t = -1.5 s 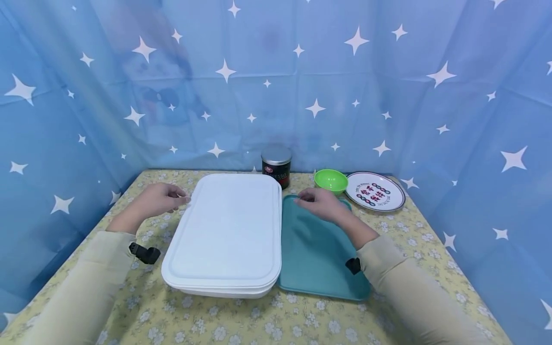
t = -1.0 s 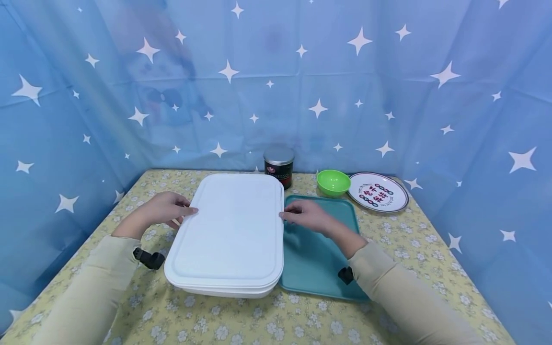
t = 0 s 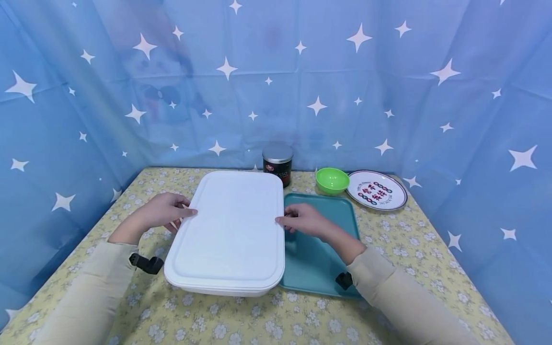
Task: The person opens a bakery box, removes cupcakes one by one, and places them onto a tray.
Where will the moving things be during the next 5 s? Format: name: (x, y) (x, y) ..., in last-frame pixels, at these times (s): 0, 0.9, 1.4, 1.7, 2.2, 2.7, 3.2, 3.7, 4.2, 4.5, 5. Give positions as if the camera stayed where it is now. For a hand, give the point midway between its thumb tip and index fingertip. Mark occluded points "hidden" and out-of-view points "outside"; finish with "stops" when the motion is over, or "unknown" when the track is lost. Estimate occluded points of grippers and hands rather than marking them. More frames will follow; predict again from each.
white plastic box lid: (233, 223) (235, 217) (230, 217) (226, 216) (206, 209) (186, 203) (159, 201) (139, 208) (135, 216) (134, 217) (133, 228)
left hand: (201, 210) (201, 204) (195, 202) (191, 201) (170, 202) (149, 195) (122, 196) (102, 207) (98, 217) (98, 218) (101, 208)
right hand: (284, 220) (289, 212) (286, 214) (281, 209) (257, 200) (238, 196) (210, 188) (188, 200) (182, 207) (184, 203) (183, 198)

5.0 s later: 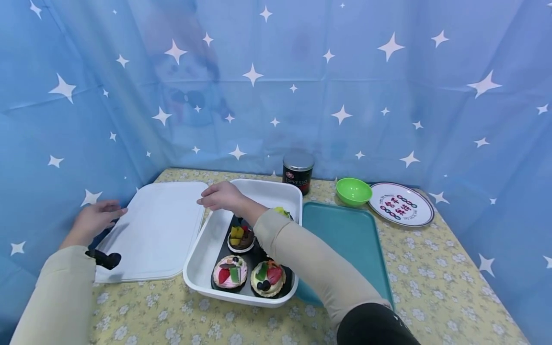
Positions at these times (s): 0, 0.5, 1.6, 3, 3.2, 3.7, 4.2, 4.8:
small cupcake with yellow fruit and pale frosting: (281, 215) (281, 215) (281, 215) (279, 213) (279, 213) (279, 213) (282, 206) (315, 202)
left hand: (126, 206) (131, 204) (212, 198) (223, 205) stops
right hand: (205, 201) (203, 197) (279, 210) (280, 213) (280, 212) (280, 212) (283, 203) (314, 199)

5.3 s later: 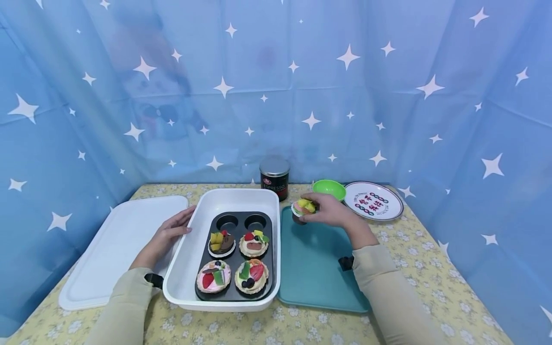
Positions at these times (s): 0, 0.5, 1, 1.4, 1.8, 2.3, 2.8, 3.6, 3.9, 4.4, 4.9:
cream cupcake with red berry and brown wafer: (254, 245) (254, 245) (254, 245) (254, 245) (254, 245) (254, 245) (255, 243) (254, 245) (254, 245) (253, 246) (253, 233)
right hand: (306, 208) (304, 210) (304, 209) (286, 212) (263, 229) (257, 239) (257, 243) (258, 245) (258, 245) (257, 245) (259, 234)

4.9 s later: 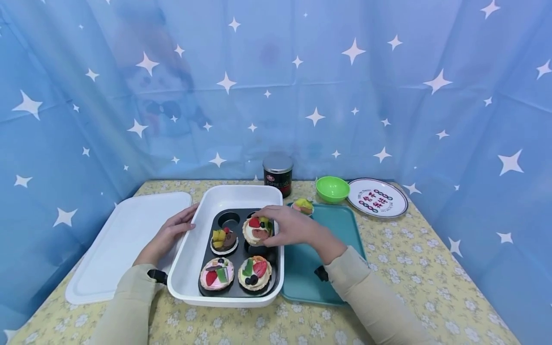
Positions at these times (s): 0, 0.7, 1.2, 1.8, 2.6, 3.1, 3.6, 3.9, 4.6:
cream cupcake with red berry and brown wafer: (257, 230) (291, 209) (314, 203) (327, 201) (331, 210) stops
right hand: (263, 231) (295, 212) (317, 204) (330, 202) (337, 209) (336, 210) (337, 207) (337, 205) (312, 206)

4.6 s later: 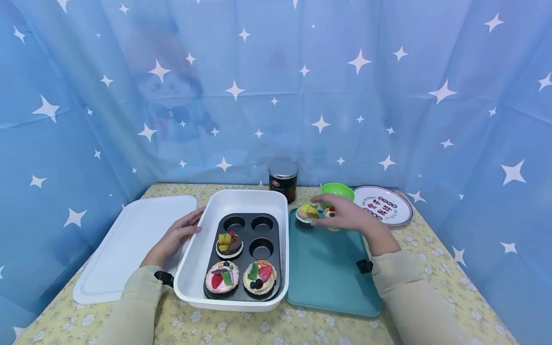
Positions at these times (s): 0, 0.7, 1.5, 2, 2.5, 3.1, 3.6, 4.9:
chocolate cupcake with yellow fruit: (229, 244) (229, 244) (228, 245) (228, 245) (228, 245) (227, 244) (231, 233) (292, 215)
right hand: (317, 211) (248, 234) (230, 247) (229, 247) (229, 247) (228, 247) (230, 236) (290, 218)

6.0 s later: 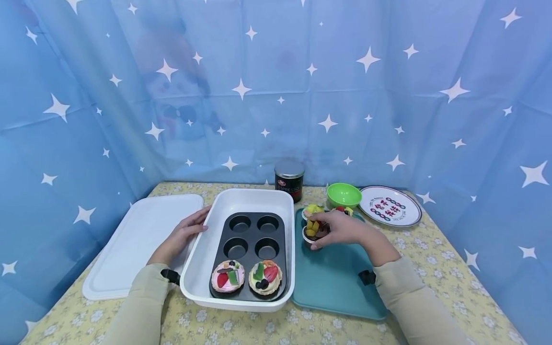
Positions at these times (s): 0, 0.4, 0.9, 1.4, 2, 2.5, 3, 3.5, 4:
right hand: (316, 233) (315, 236) (315, 236) (315, 233) (295, 243) (269, 277) (266, 282) stops

